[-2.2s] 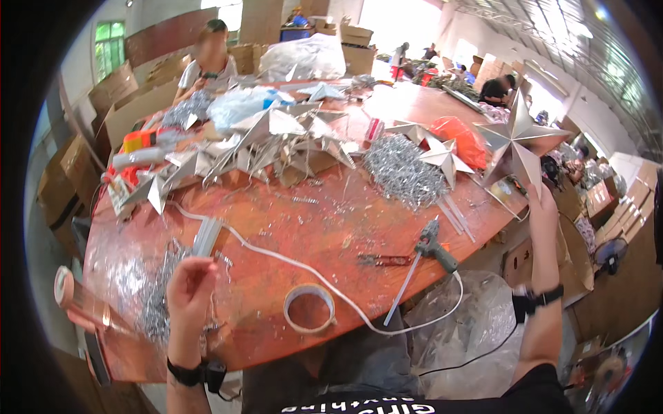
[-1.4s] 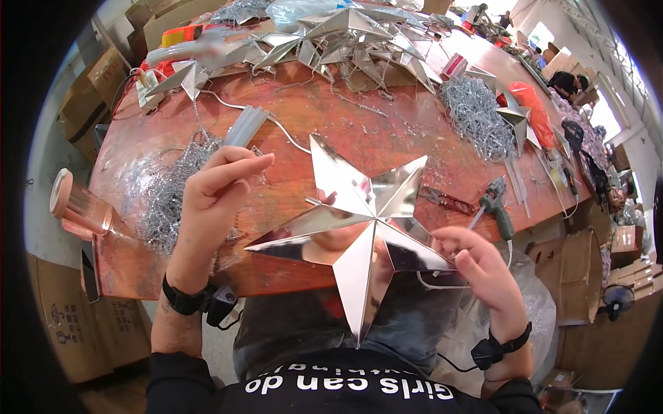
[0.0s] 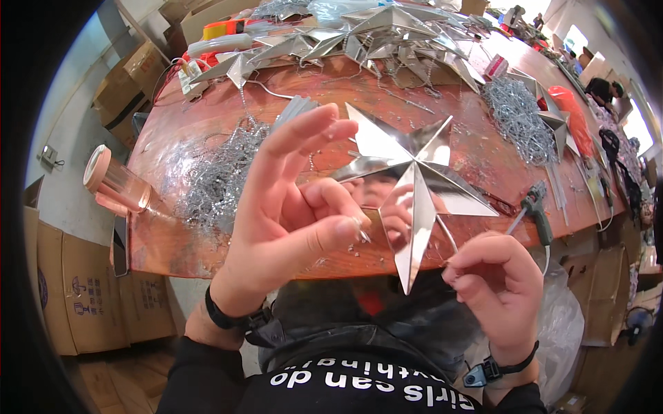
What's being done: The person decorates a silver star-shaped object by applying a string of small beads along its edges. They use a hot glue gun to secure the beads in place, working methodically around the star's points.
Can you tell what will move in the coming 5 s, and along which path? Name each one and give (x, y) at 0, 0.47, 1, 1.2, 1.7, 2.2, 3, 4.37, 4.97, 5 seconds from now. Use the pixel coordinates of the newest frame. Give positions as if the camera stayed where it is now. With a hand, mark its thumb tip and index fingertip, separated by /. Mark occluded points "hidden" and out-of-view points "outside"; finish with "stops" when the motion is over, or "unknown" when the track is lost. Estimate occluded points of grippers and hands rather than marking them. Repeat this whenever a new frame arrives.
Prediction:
left hand: (355, 227)/(314, 100) (421, 310)/(422, 170) (437, 305)/(414, 178) (440, 302)/(419, 175) (458, 285)/(415, 162) (453, 281)/(410, 158) (429, 238)/(457, 208) (411, 241)/(457, 236) (395, 234)/(463, 215) (396, 236)/(464, 217)
right hand: (449, 286)/(453, 261) (440, 312)/(444, 300) (437, 300)/(453, 281) (449, 288)/(461, 278) (454, 286)/(461, 277) (470, 262)/(475, 255) (486, 230)/(497, 217) (491, 240)/(502, 230) (502, 246)/(509, 231) (502, 246)/(509, 229)

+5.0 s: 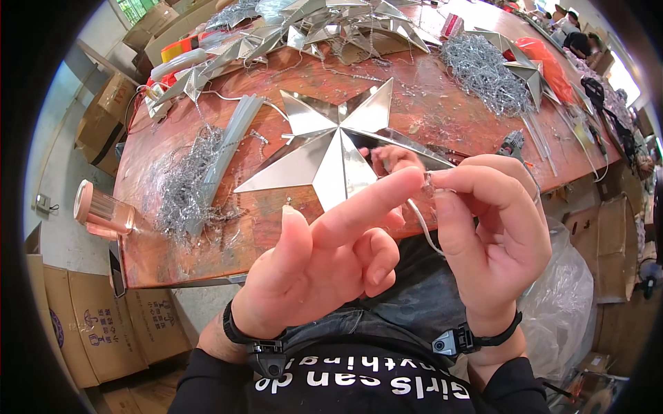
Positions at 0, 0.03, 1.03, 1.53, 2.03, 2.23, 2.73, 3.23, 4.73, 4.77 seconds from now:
left hand: (276, 200)/(394, 172) (277, 202)/(395, 174) (331, 293)/(432, 205) (333, 286)/(425, 201) (360, 297)/(435, 216) (311, 231)/(433, 211) (268, 187)/(389, 161) (286, 214)/(417, 197) (277, 226)/(424, 246) (276, 229)/(424, 253)
right hand: (445, 199)/(445, 177) (443, 199)/(444, 176) (467, 198)/(457, 185) (459, 208)/(450, 196) (454, 216)/(448, 207) (451, 214)/(443, 205) (428, 225)/(422, 217) (433, 217)/(424, 193) (427, 257)/(442, 248) (427, 256)/(442, 248)

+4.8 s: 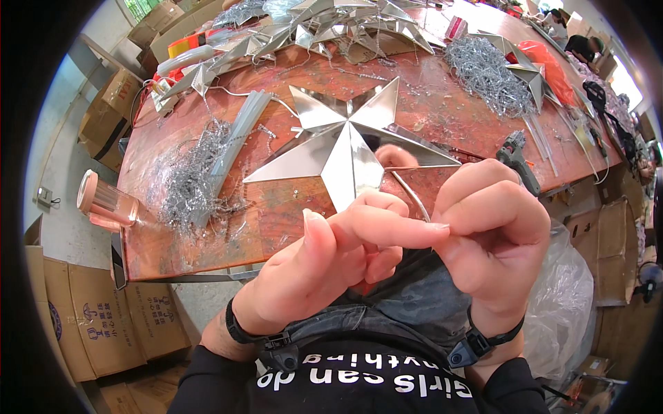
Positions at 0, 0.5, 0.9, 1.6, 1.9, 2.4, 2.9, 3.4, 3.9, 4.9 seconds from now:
left hand: (292, 207)/(432, 236) (238, 191)/(361, 124) (228, 235)/(360, 129) (382, 256)/(383, 239) (362, 256)/(371, 239) (366, 270)/(372, 254) (370, 244)/(393, 218) (363, 245)/(378, 202) (333, 237)/(353, 221) (438, 298)/(453, 292)
right hand: (435, 240)/(449, 231) (473, 194)/(476, 172) (445, 198)/(450, 187) (477, 233)/(481, 226) (400, 259)/(408, 248) (399, 260)/(402, 245) (434, 250)/(445, 227) (410, 260)/(397, 252) (380, 261)/(374, 239) (393, 317)/(401, 302)

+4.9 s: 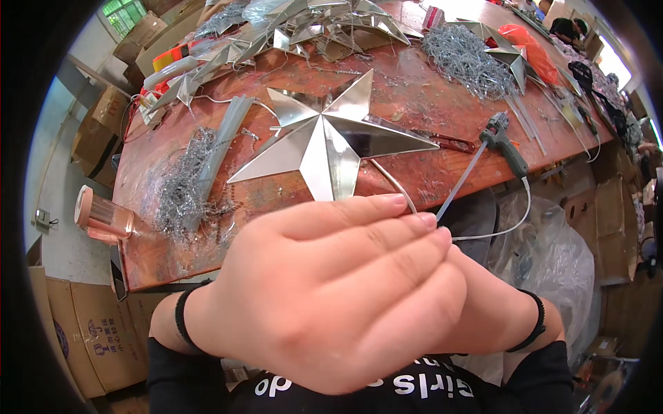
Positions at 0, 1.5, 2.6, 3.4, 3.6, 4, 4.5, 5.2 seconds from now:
left hand: (412, 277)/(428, 270) (385, 193)/(391, 174) (400, 189)/(421, 184) (417, 211)/(400, 170) (418, 217)/(409, 177) (391, 166)/(406, 171) (408, 194)/(409, 192) (387, 179)/(384, 171)
right hand: (379, 305)/(386, 289) (588, 246)/(528, 134) (572, 310)/(513, 146) (562, 235)/(476, 163) (569, 245)/(456, 166) (569, 250)/(440, 156) (566, 236)/(457, 144) (552, 266)/(404, 183)

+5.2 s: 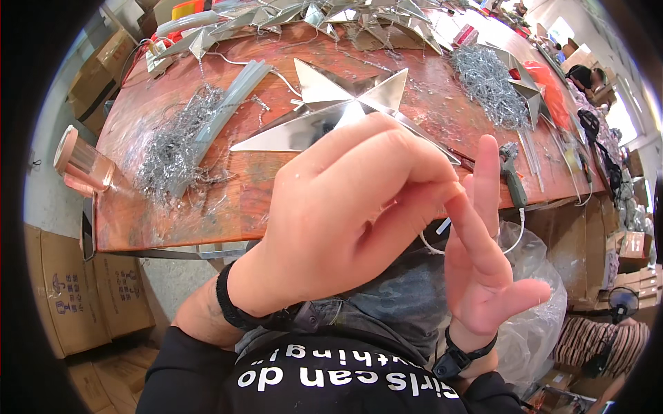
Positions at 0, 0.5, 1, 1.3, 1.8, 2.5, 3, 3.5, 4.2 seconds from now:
left hand: (434, 187)/(438, 179) (456, 215)/(452, 223) (459, 235)/(465, 230) (433, 234)/(436, 247) (473, 251)/(479, 229) (460, 229)/(452, 246) (469, 255)/(484, 239) (455, 252)/(450, 253) (432, 242)/(430, 239)
right hand: (560, 297)/(447, 194) (516, 223)/(471, 263) (471, 229)/(461, 253) (522, 238)/(462, 275) (525, 243)/(457, 271) (511, 256)/(453, 289) (511, 247)/(443, 268) (496, 230)/(451, 262) (431, 247)/(450, 252)

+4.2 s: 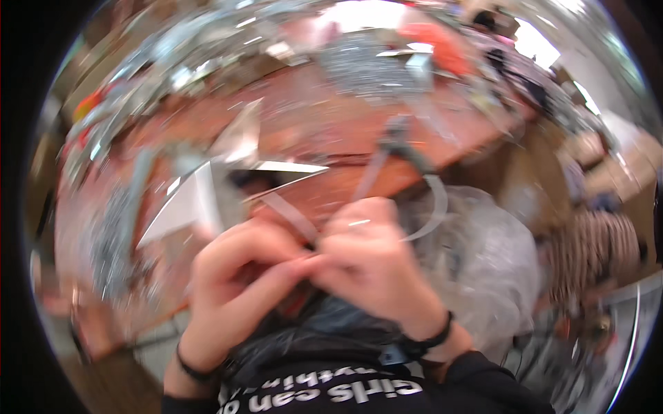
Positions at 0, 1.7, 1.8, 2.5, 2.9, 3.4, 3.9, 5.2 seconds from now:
dark green hot glue gun: (402, 145) (402, 145) (402, 145) (455, 87) (301, 126) (257, 151) (269, 156) (290, 205)
left hand: (302, 269)/(299, 268) (272, 315)/(282, 307) (272, 321)/(281, 314) (124, 229)/(118, 206) (125, 218)/(120, 196) (136, 226)/(133, 209) (134, 220)/(125, 220) (119, 227)/(115, 198)
right hand: (312, 270)/(336, 266) (434, 192)/(447, 173) (422, 188)/(438, 164) (460, 95)/(450, 85) (358, 116)/(345, 121) (289, 181)/(298, 150) (313, 192)/(308, 151) (350, 271)/(320, 183)

